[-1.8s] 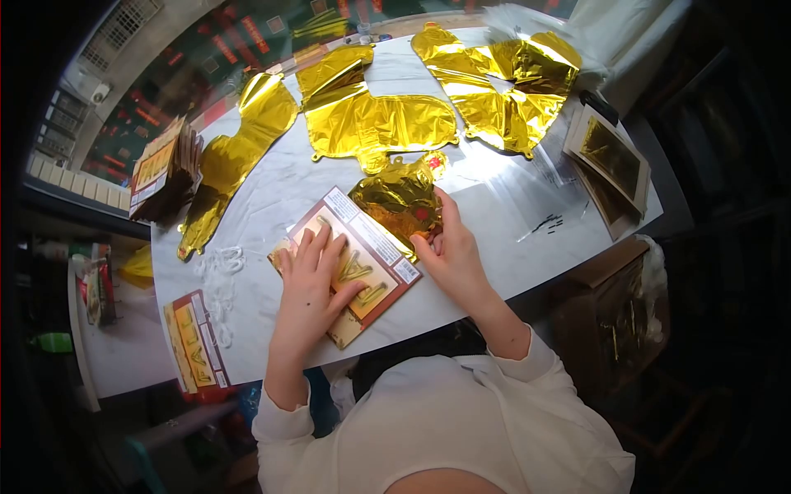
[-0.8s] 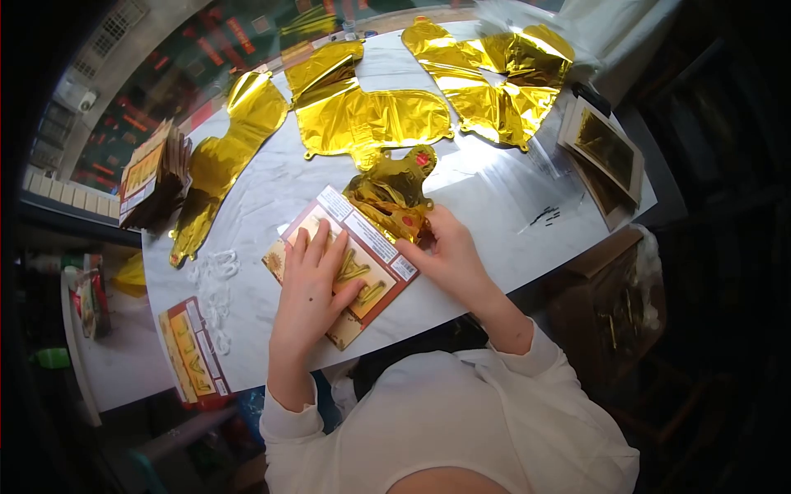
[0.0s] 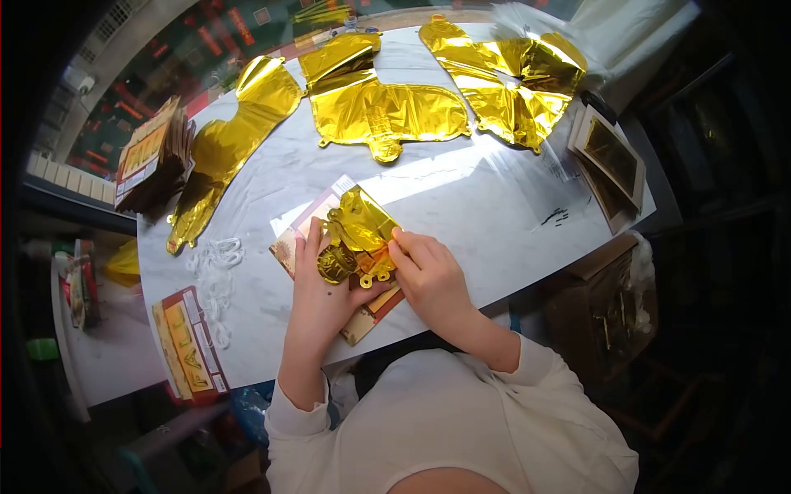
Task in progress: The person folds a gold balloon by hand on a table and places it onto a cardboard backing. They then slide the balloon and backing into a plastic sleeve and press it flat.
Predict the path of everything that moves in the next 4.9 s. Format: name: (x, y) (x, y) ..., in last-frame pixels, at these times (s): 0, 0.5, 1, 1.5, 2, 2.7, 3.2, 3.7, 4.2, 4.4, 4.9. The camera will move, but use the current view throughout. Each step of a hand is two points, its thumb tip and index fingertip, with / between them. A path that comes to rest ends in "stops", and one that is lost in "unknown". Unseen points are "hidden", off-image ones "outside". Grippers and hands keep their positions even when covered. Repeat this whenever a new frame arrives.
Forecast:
gold foil balloon: (361, 235) (375, 237) (370, 250) (358, 251) (346, 255) (359, 261) (390, 315) (405, 337) (394, 329) (408, 324) (416, 334)
cardboard backing card printed FALL: (346, 262) (348, 262) (351, 263) (348, 259) (350, 310) (276, 352) stops
left hand: (386, 284)/(362, 241) (374, 283)/(353, 215) (374, 287)/(349, 226) (397, 311)/(320, 254) (371, 375)/(349, 332) (412, 322)/(369, 267) (388, 362)/(402, 333) (325, 321)/(354, 304) (310, 328)/(333, 315) (308, 332)/(327, 308) (332, 324)/(344, 306)
right hand: (402, 269)/(393, 244) (400, 289)/(384, 257) (370, 225)/(348, 188) (354, 247)/(343, 198) (355, 247)/(343, 197) (362, 238)/(350, 198) (451, 329)/(430, 287) (432, 280)/(428, 284) (424, 287)/(415, 286) (439, 274)/(426, 270) (445, 291)/(438, 289)

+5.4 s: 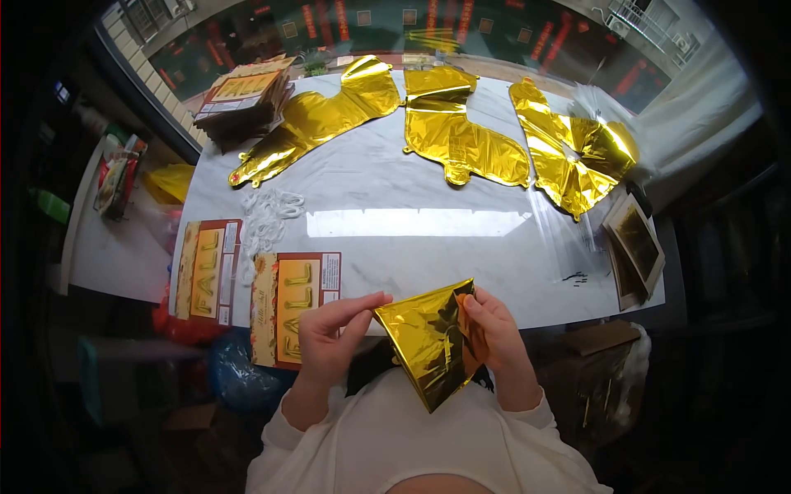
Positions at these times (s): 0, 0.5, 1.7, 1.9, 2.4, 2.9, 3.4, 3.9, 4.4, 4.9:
gold foil balloon: (430, 340) (432, 340) (486, 303) (485, 302) (535, 293) (541, 293) (513, 277) (503, 279) (522, 271) (481, 290)
cardboard backing card printed FALL: (294, 309) (294, 309) (286, 317) (302, 325) (398, 238) (449, 221) (428, 276) stops
small white string bundle: hidden hidden hidden hidden hidden hidden (241, 267) (248, 267) (371, 274) (434, 280)
left hand: (363, 314)/(377, 294) (368, 314)/(382, 298) (312, 387)/(310, 330) (303, 377)/(309, 341) (369, 320)/(371, 307) (445, 273)/(443, 235) (347, 306)/(345, 281) (235, 283)/(230, 273) (351, 284)/(359, 270) (381, 282)/(400, 260)
right hand: (469, 296)/(450, 292) (465, 298)/(447, 294) (529, 279)/(520, 265) (530, 279)/(521, 264) (575, 288)/(568, 274) (581, 288)/(574, 274) (552, 271)/(544, 260) (543, 270)/(537, 259) (554, 269)/(545, 256) (523, 272)/(516, 264)

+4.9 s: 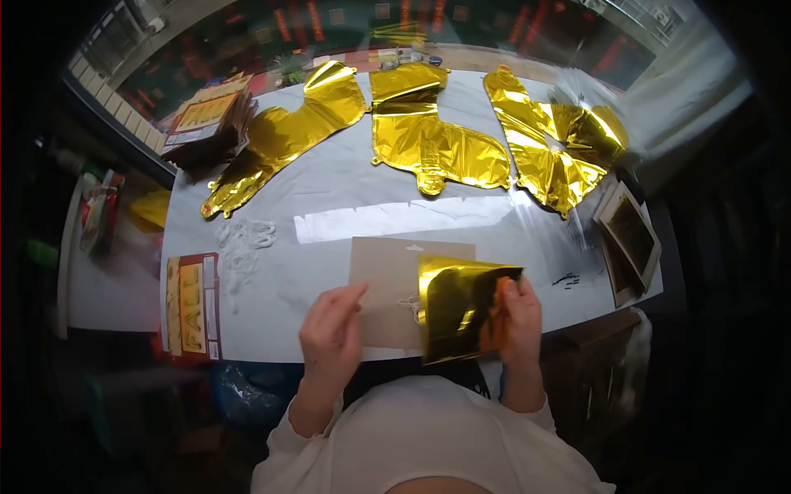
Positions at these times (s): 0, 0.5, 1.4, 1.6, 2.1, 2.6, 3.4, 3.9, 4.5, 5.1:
gold foil balloon: (463, 306) (417, 303) (410, 307) (407, 306) (408, 306) (413, 307) (419, 309) (418, 311) (416, 310) (408, 307)
left hand: (356, 313)/(372, 289) (403, 321)/(395, 269) (411, 335)/(390, 282) (408, 337)/(385, 280) (413, 326)/(392, 272) unknown
right hand: (507, 285)/(499, 276) (451, 281)/(451, 278) (427, 302)/(434, 263) (419, 307)/(437, 259) (418, 305)/(440, 258) (471, 300)/(478, 260) (444, 273)/(441, 254) (428, 270)/(434, 266) (418, 286)/(423, 247) unknown

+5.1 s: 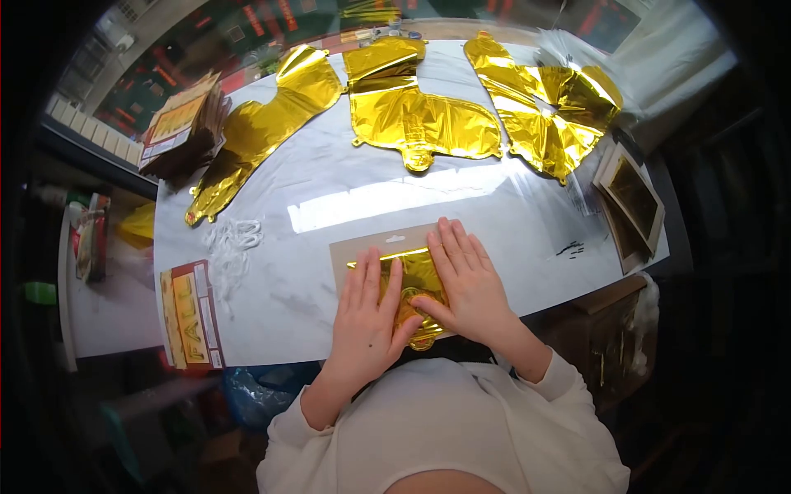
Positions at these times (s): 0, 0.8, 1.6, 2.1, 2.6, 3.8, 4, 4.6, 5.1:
left hand: (414, 316)/(395, 263) (353, 260)/(350, 260) (411, 324)/(423, 276) (412, 321)/(420, 269) (424, 346)/(421, 270) (385, 320)/(401, 263) (385, 321)/(404, 265) (424, 347)/(423, 269) (419, 324)/(422, 269)

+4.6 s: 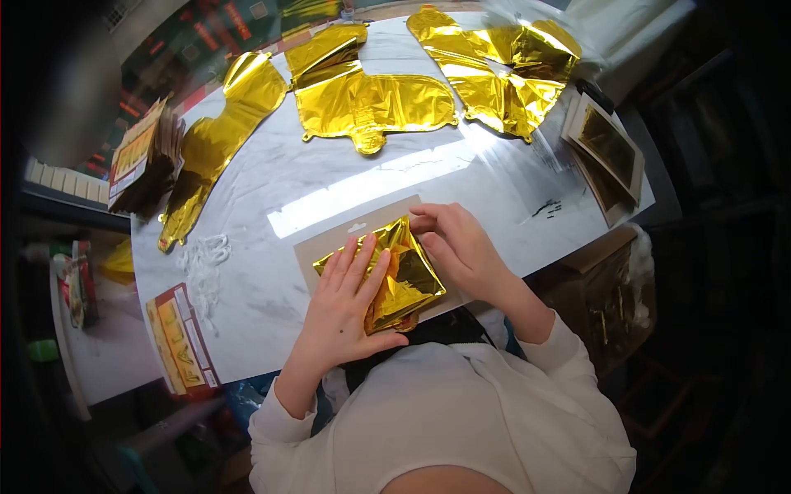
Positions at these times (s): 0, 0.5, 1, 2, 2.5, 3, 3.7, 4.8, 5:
left hand: (404, 333)/(389, 253) (395, 310)/(388, 253) (395, 310)/(386, 253) (389, 317)/(385, 253) (373, 312)/(385, 253) (396, 317)/(393, 259) (408, 330)/(390, 255) unknown
right hand: (425, 242)/(413, 212) (412, 237)/(406, 216) (394, 272)/(394, 211) (431, 313)/(425, 303) (405, 306)/(411, 298) (402, 281)/(415, 274) (424, 222)/(416, 208) (417, 222)/(402, 217) (415, 226)/(406, 220)

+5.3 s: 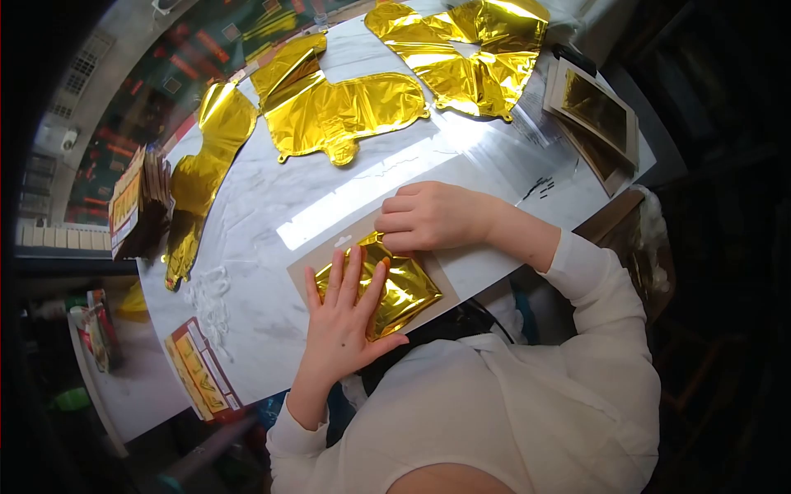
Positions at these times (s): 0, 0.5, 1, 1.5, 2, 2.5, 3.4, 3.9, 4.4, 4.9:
gold foil balloon: (386, 284) (382, 282) (370, 288) (366, 298) (361, 303) (370, 296) (390, 352) (403, 356) (402, 356) (396, 345)
cardboard backing card printed FALL: (372, 278) (372, 278) (372, 278) (372, 278) (372, 278) (365, 285) (393, 339) (412, 340) (412, 341) (406, 330)
clear plastic sleeve: hidden (502, 160) (502, 160) (502, 160) (502, 160) (502, 160) (445, 197) (411, 208) (404, 213) (401, 220)
right hand: (403, 242)/(401, 237) (423, 246)/(405, 237) (373, 286)/(372, 224) (378, 294)/(369, 234) (379, 292)/(369, 234) unknown

